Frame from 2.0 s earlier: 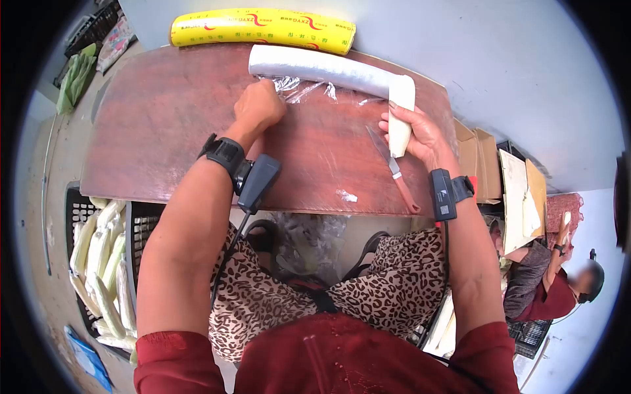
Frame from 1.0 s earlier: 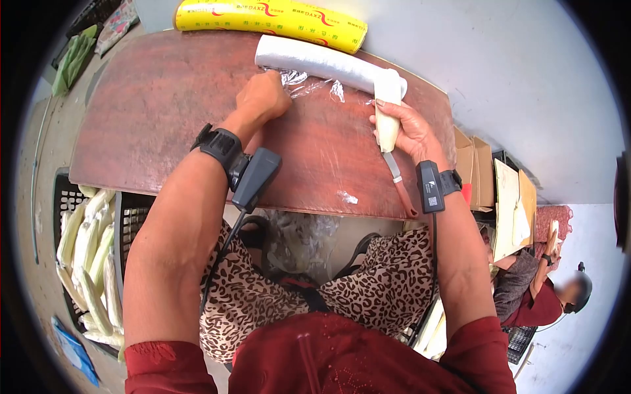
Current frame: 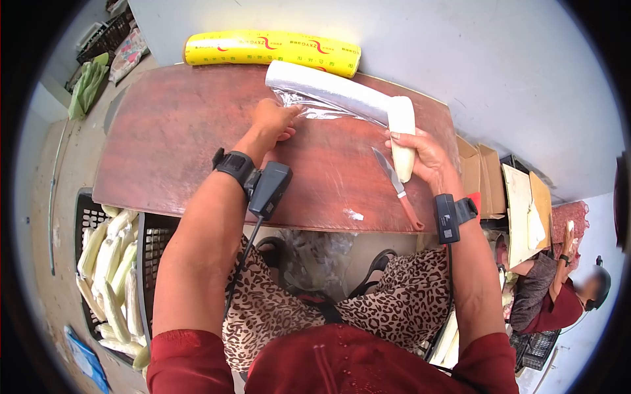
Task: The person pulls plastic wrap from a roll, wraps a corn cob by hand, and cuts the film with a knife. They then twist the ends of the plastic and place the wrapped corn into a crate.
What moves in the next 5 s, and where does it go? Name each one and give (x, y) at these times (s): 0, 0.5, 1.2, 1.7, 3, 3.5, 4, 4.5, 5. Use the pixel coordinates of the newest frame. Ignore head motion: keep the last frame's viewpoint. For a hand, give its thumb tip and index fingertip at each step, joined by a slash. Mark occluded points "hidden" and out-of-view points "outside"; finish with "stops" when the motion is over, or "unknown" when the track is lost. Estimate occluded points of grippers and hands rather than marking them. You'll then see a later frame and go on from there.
husked white corn cob: (402, 138) (404, 137) (407, 137) (406, 151) (400, 160) (398, 161) (396, 164) (390, 166) (412, 133)
clear plastic wrap roll: (335, 91) (335, 91) (338, 92) (332, 107) (333, 110) (334, 113) (335, 116) (334, 120) (341, 102)
left hand: (299, 108)/(291, 116) (282, 105)/(284, 111) (285, 106)/(288, 106) (273, 134)/(275, 136) (285, 127)/(282, 127) (266, 134)/(264, 134) (252, 153)/(248, 157) (252, 150)/(249, 155) (263, 82)/(267, 85)
right hand: (396, 136)/(390, 127) (398, 135)/(392, 127) (402, 134)/(395, 125) (400, 155)/(394, 143) (391, 166)/(387, 155) (391, 167)/(386, 156) (388, 173)/(386, 162) (385, 184)/(386, 167) (401, 137)/(399, 125)

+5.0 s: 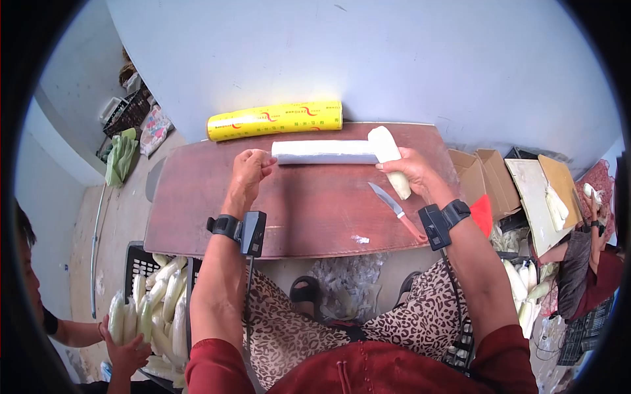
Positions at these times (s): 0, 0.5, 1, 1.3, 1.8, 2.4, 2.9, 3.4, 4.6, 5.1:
husked white corn cob: (389, 162) (386, 103) (395, 97) (410, 121) (400, 220) (399, 254) (402, 295) (334, 241) stops
clear plastic wrap roll: (331, 152) (333, 139) (336, 143) (338, 147) (337, 161) (329, 168) (330, 179) stops
left hand: (264, 152)/(268, 153) (265, 97)/(269, 100) (252, 85)/(256, 88) (249, 98)/(256, 103) (266, 212)/(262, 216) (282, 258)/(279, 258) (280, 264)/(279, 262) (280, 266)/(280, 263) (280, 237)/(268, 220) (304, 260)/(313, 228)
right hand: (379, 168)/(379, 158) (374, 107)/(378, 100) (383, 102)/(387, 92) (397, 130)/(400, 116) (395, 241)/(391, 219) (399, 273)/(388, 253) (413, 302)/(385, 290) (338, 252)/(322, 225) (339, 258)/(326, 230) (341, 254)/(329, 229)

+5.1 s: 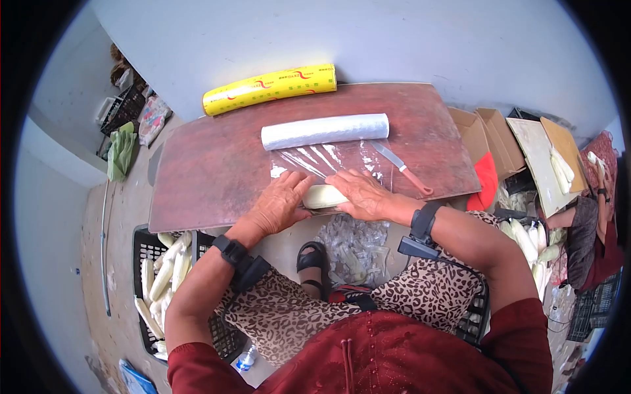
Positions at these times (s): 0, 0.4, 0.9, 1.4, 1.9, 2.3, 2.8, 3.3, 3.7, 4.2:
husked white corn cob: (331, 196) (332, 197) (330, 195) (334, 191) (334, 190) (346, 188) (344, 188) (342, 188) (340, 187) (337, 185)
left hand: (306, 215)/(313, 181) (305, 207)/(309, 188) (305, 202)/(310, 188) (295, 193)/(292, 187) (283, 159)/(280, 150) (330, 194)/(332, 179) (329, 192)/(329, 178) (325, 188)/(325, 179) (325, 184)/(327, 179) (324, 183)/(326, 179)
right hand: (343, 207)/(329, 182) (340, 208)/(330, 186) (340, 210)/(331, 184) (340, 199)/(331, 183) (337, 198)/(334, 186) (354, 187)/(348, 158) (380, 201)/(380, 184) (379, 172)/(380, 176) (393, 159)/(391, 158) (365, 215)/(368, 206)

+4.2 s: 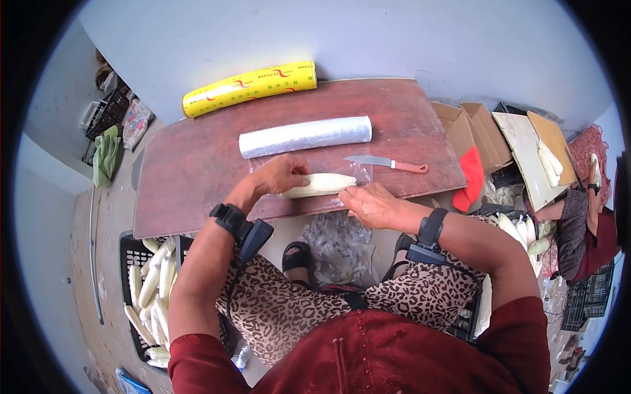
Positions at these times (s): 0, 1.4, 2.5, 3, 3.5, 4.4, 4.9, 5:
left hand: (305, 183)/(307, 178) (310, 198)/(313, 165) (289, 204)/(282, 184) (249, 184)/(249, 162) (299, 204)/(288, 179) (262, 205)/(261, 200) (292, 196)/(290, 171) (295, 202)/(289, 177)
right hand: (348, 214)/(350, 205) (341, 193)/(344, 172) (336, 199)/(336, 177) (337, 200)/(336, 178) (336, 198)/(341, 177) (326, 204)/(320, 182) (325, 194)/(314, 173) (326, 194)/(315, 171)

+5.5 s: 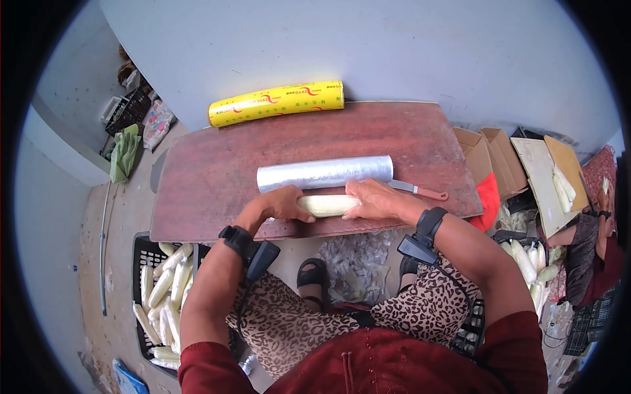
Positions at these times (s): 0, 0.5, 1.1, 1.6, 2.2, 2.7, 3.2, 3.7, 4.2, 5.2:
husked white corn cob: (329, 205) (329, 198) (331, 197) (334, 196) (323, 207) (323, 205) (322, 206) (318, 201) stops
clear plastic wrap roll: (325, 173) (325, 173) (325, 173) (326, 168) (315, 178) (313, 172) (313, 158) stops
knife with orange-red handle: (414, 189) (414, 189) (414, 189) (414, 189) (414, 189) (414, 189) (414, 189) (414, 189) (413, 201) (320, 172)
left hand: (313, 222)/(302, 211) (262, 209)/(254, 200) (321, 212)/(320, 189) (316, 209)/(322, 188) (304, 219)/(306, 200) (303, 219)/(307, 197) (301, 218)/(305, 192) (298, 215)/(296, 194) (295, 217)/(298, 193) (284, 225)/(287, 192)
right hand: (348, 217)/(354, 196) (348, 203)/(355, 191) (350, 199)/(359, 192) (368, 186)/(372, 176) (370, 212)/(373, 208) (337, 188)/(335, 164) (327, 165)/(322, 145) (376, 148)/(375, 133) (429, 201)/(422, 188) (333, 176)/(335, 174)

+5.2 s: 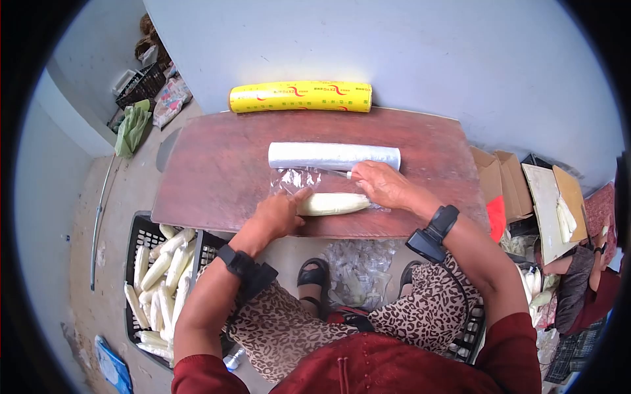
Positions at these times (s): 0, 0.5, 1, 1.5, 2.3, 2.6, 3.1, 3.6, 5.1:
husked white corn cob: (332, 204) (331, 202) (331, 202) (331, 202) (331, 202) (331, 202) (331, 202) (334, 198) (321, 231)
knife with orange-red handle: (347, 174) (316, 175) (311, 178) (311, 181) (329, 177) (385, 181) (455, 200) (426, 187) (426, 187)
left hand: (299, 223)/(306, 190) (257, 196)/(263, 177) (271, 189)/(281, 176) (267, 187)/(263, 188) (271, 187)/(262, 188) (270, 186)/(261, 188) (288, 167)/(277, 164) (335, 214)/(334, 189) (315, 243)/(318, 222)
right hand: (358, 180)/(359, 178) (329, 179)/(330, 178) (323, 182)/(325, 181) (324, 185)/(325, 186) (344, 181)/(342, 182) (399, 186)/(394, 180) (463, 207)/(462, 202) (422, 182)/(420, 164) (350, 172)/(348, 143)

